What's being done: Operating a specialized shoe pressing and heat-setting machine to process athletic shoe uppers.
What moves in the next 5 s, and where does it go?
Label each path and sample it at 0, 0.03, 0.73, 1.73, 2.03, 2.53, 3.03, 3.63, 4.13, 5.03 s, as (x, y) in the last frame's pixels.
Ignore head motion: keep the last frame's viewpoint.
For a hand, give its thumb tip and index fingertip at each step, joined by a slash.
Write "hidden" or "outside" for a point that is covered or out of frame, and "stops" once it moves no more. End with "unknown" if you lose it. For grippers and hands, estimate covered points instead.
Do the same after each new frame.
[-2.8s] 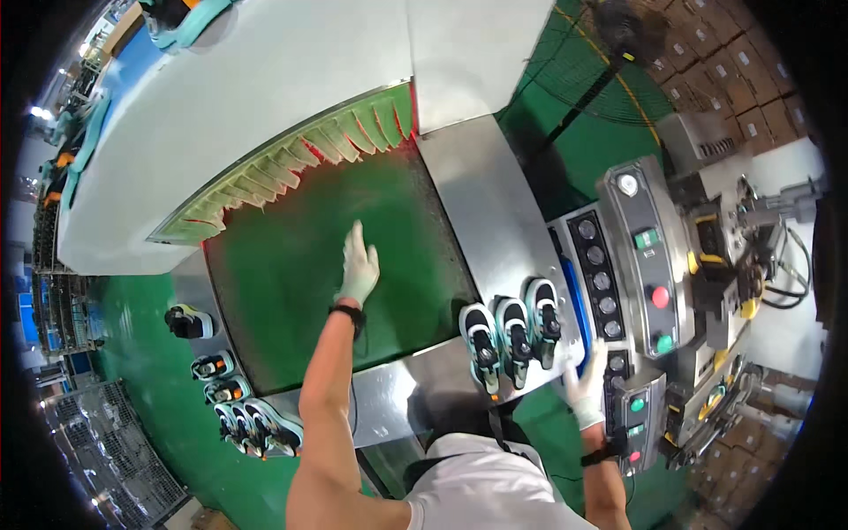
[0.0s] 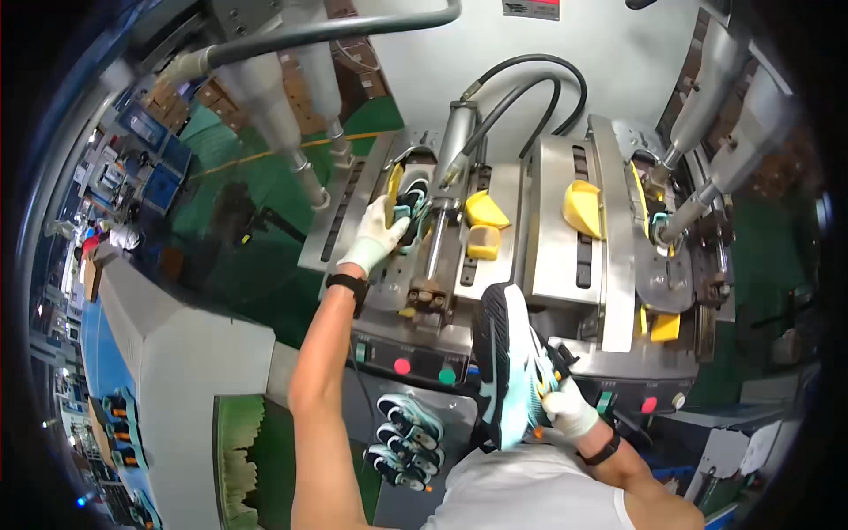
black and mint sneaker: (394, 468) (394, 468) (394, 468) (394, 468) (394, 468) (407, 461) (428, 455) (697, 517) (713, 511) hidden
black and mint sneaker: (412, 209) (411, 205) (336, 309) (423, 485) (409, 477) (407, 500) (400, 454) (696, 481) (737, 457) hidden
black and mint sneaker: (514, 364) (524, 362) (444, 282) (426, 226) (413, 218) stops
left hand: (406, 224)/(384, 199) (407, 213)/(384, 191) (330, 326)/(312, 316) (448, 480)/(435, 489) (441, 471)/(421, 480) (429, 504)/(420, 499) (413, 469)/(408, 468) (665, 471)/(676, 451) (728, 455)/(740, 436) (379, 502)/(375, 500)
right hand: (541, 403)/(522, 356) (550, 401)/(532, 355) (470, 297)/(463, 268) (411, 243)/(420, 205) (476, 369)/(452, 333) (432, 461)/(429, 433) (437, 461)/(447, 437) (681, 510)/(686, 507) (710, 496)/(707, 510) (488, 458)/(493, 431)

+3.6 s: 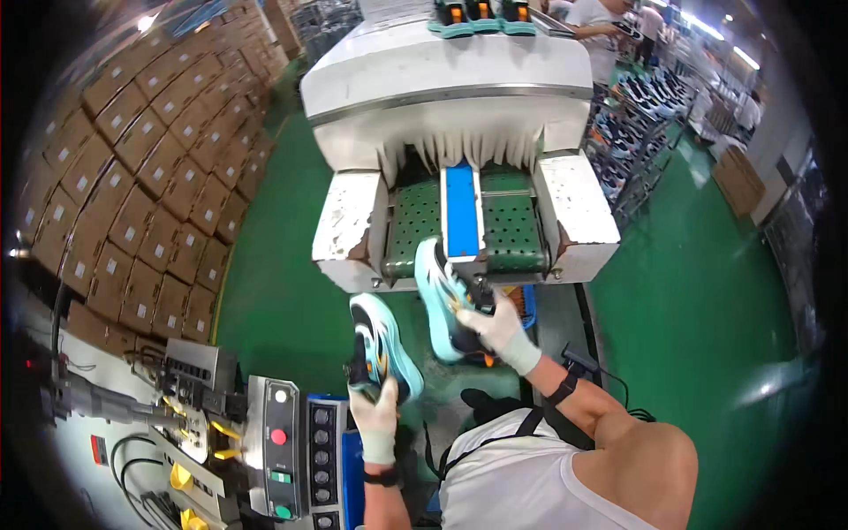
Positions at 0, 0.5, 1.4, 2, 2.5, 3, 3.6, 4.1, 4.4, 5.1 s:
black and mint sneaker: (450, 302) (507, 177) hidden hidden hidden hidden (526, 138) (526, 138) (526, 138) hidden
black and mint sneaker: (382, 350) (420, 189) hidden hidden hidden hidden (437, 149) (437, 149) (437, 149) hidden
black and mint sneaker: (161, 467) (161, 467) (161, 467) (161, 467) (161, 467) (161, 467) (161, 467) (222, 430) (208, 449) outside
black and mint sneaker: hidden hidden hidden hidden hidden outside outside (275, 425) (257, 438) (212, 409)
left hand: (391, 383)/(371, 367) (424, 203)/(401, 192) outside outside outside outside outside (228, 427)/(223, 436) (213, 464)/(219, 461) outside
right hand: (461, 314)/(470, 287) (493, 190)/(519, 175) outside/(396, 528) outside outside outside outside/(305, 529) (294, 431)/(300, 410) (277, 439)/(275, 431) (219, 419)/(226, 411)

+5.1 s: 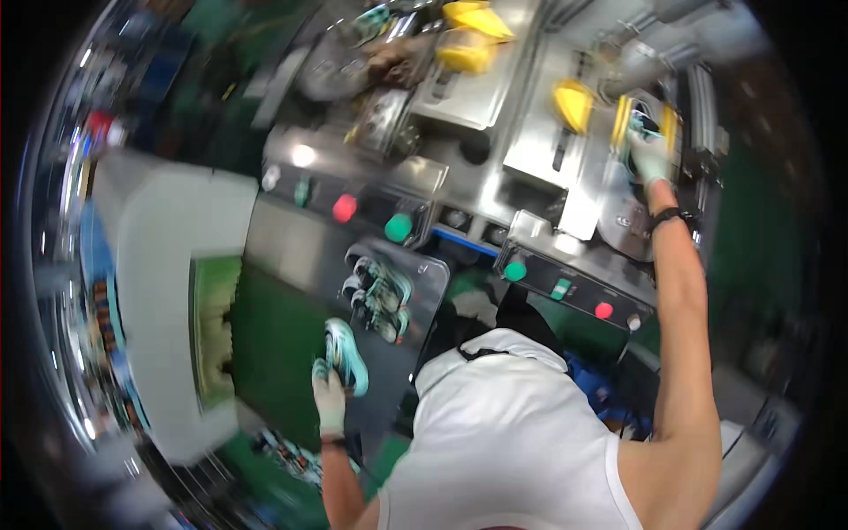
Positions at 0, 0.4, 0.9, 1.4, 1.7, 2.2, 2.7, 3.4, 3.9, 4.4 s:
black and mint sneaker: (342, 358) (360, 331) stops
black and mint sneaker: (371, 21) (371, 21) (371, 21) (371, 21) (371, 21) (371, 21) (371, 21) (371, 21) (371, 21) (394, 46)
black and mint sneaker: (644, 130) (675, 139) stops
black and mint sneaker: hidden hidden hidden hidden hidden hidden (260, 294) (320, 334) (462, 216) (529, 194)
left hand: (335, 373)/(336, 369) (390, 336)/(364, 341) (282, 317)/(270, 311) (225, 296)/(224, 297) (226, 294)/(225, 295) (226, 290)/(224, 291) (261, 298)/(253, 293) (300, 359)/(300, 336) (388, 92)/(380, 65) (396, 43)/(379, 32)
right hand: (629, 131)/(632, 140) (566, 212)/(587, 176) (418, 293)/(429, 253) (419, 293)/(419, 267) (421, 293)/(422, 264) (414, 296)/(415, 266) (400, 288)/(408, 261) (355, 333)/(355, 327) (489, 277)/(470, 225) (543, 230)/(540, 189)

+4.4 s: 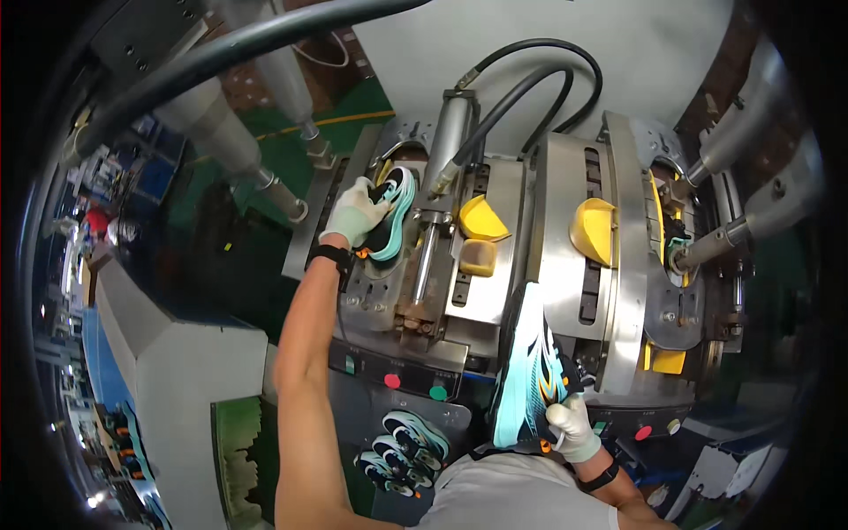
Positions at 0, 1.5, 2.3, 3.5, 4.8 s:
black and mint sneaker: (384, 474) (384, 474) (386, 474) outside hidden
black and mint sneaker: (390, 212) (404, 472) (378, 497) (701, 497) hidden
black and mint sneaker: (533, 371) (405, 195) (405, 195) hidden hidden
left hand: (390, 204)/(371, 189) (421, 470)/(407, 478) (387, 508)/(386, 503) (686, 508)/(705, 488) (308, 478)/(296, 476)
right hand: (547, 412)/(542, 362) (420, 356)/(389, 343) (391, 476)/(394, 450) outside (429, 463)/(415, 447)

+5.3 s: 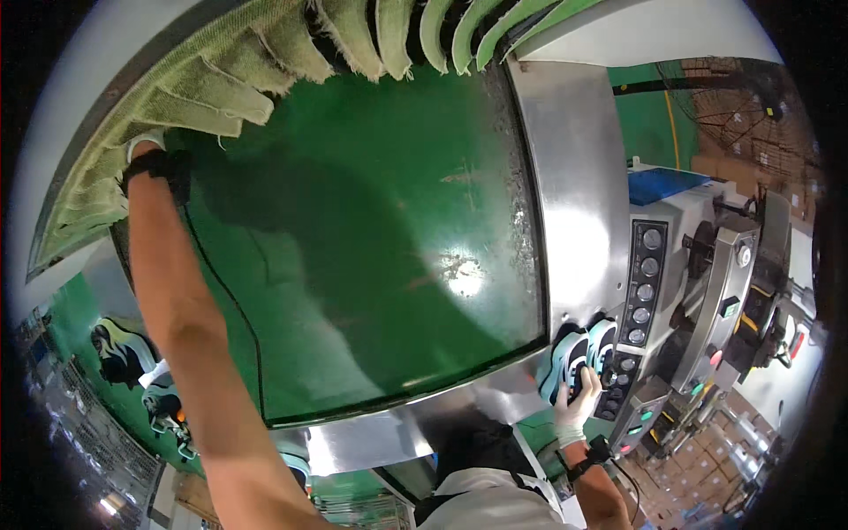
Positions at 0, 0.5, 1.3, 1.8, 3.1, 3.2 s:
black and mint sneaker: hidden hidden (716, 445) (693, 377) (535, 370) (527, 366)
black and mint sneaker: hidden (215, 187) (647, 426) (637, 464) (687, 380) (688, 380)
left hand: (156, 94)/(149, 84) (204, 215)/(186, 198) (695, 435)/(712, 429) (683, 370)/(690, 356) (505, 365)/(481, 346) (505, 361)/(478, 342)
right hand: (566, 384)/(584, 367) (559, 380)/(579, 365) (648, 440)/(641, 421) (630, 484)/(628, 463) (685, 374)/(685, 371) (688, 377)/(688, 373)

